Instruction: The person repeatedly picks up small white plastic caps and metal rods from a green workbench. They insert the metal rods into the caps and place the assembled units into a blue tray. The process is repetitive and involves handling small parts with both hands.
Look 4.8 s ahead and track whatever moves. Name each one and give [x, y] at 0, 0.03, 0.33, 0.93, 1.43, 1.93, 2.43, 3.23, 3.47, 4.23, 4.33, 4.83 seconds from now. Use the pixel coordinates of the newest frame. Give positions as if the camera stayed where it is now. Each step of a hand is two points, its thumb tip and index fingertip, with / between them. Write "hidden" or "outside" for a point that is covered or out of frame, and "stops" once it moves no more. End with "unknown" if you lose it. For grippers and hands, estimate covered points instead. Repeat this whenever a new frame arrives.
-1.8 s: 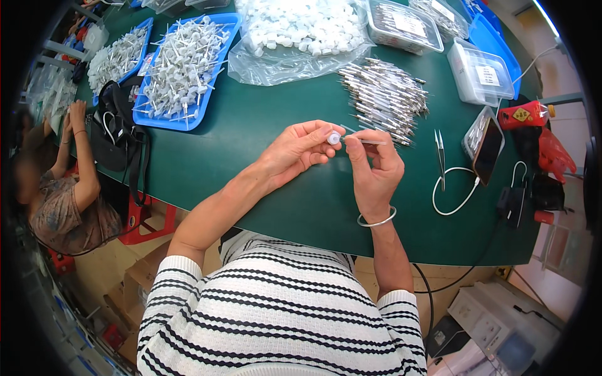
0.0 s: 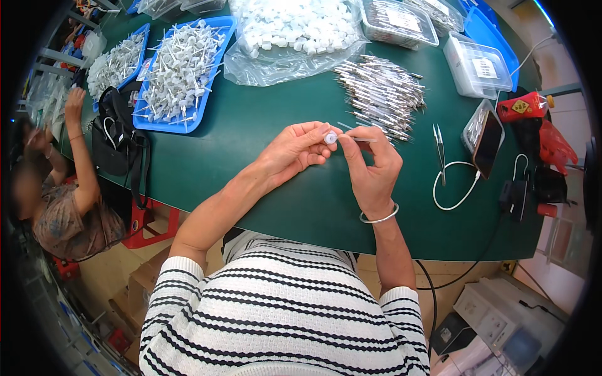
thin metal rod: [357, 139] [357, 139] [356, 139] [355, 139] [356, 138] [354, 138] [353, 138] [352, 137] [352, 137] [344, 140] stops
left hand: [325, 125]/[338, 134] [325, 125]/[338, 134] [324, 125]/[338, 134] [325, 125]/[336, 134] [325, 125]/[337, 135] [326, 126]/[335, 135] [325, 127]/[336, 136] [327, 126]/[336, 136] [324, 123]/[332, 126] [327, 140]/[333, 126] [327, 140]/[332, 127] [329, 145]/[332, 132]

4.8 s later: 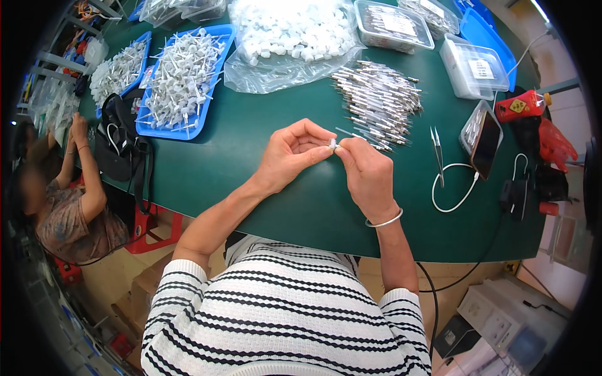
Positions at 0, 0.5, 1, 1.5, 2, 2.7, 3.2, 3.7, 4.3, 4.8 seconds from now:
small white plastic cap: [333, 145] [340, 149] [338, 155] [338, 166] [318, 166] hidden hidden hidden hidden hidden
thin metal rod: [339, 147] [333, 148] [336, 153] [338, 162] [318, 159] hidden hidden hidden hidden hidden
small white plastic cap: hidden hidden hidden hidden hidden hidden hidden [315, 113] [326, 123] [333, 136]
thin metal rod: hidden hidden hidden hidden hidden hidden [381, 128] [364, 125] [354, 125] [360, 130]
left hand: [327, 151]/[329, 138] [333, 157]/[337, 144] [326, 158]/[328, 151] [339, 163]/[335, 155] [320, 154]/[315, 156] [148, 112]/[145, 112] [274, 55]/[276, 50] [308, 113]/[313, 104] [320, 126]/[327, 113] [325, 139]/[332, 134]
right hand: [338, 150]/[343, 151] [342, 150]/[339, 151] [342, 154]/[331, 160] [342, 163]/[335, 172] [343, 161]/[336, 162] [378, 154]/[378, 148] [384, 130]/[378, 121] [378, 122]/[373, 116] [358, 128]/[350, 115] [358, 131]/[355, 123]

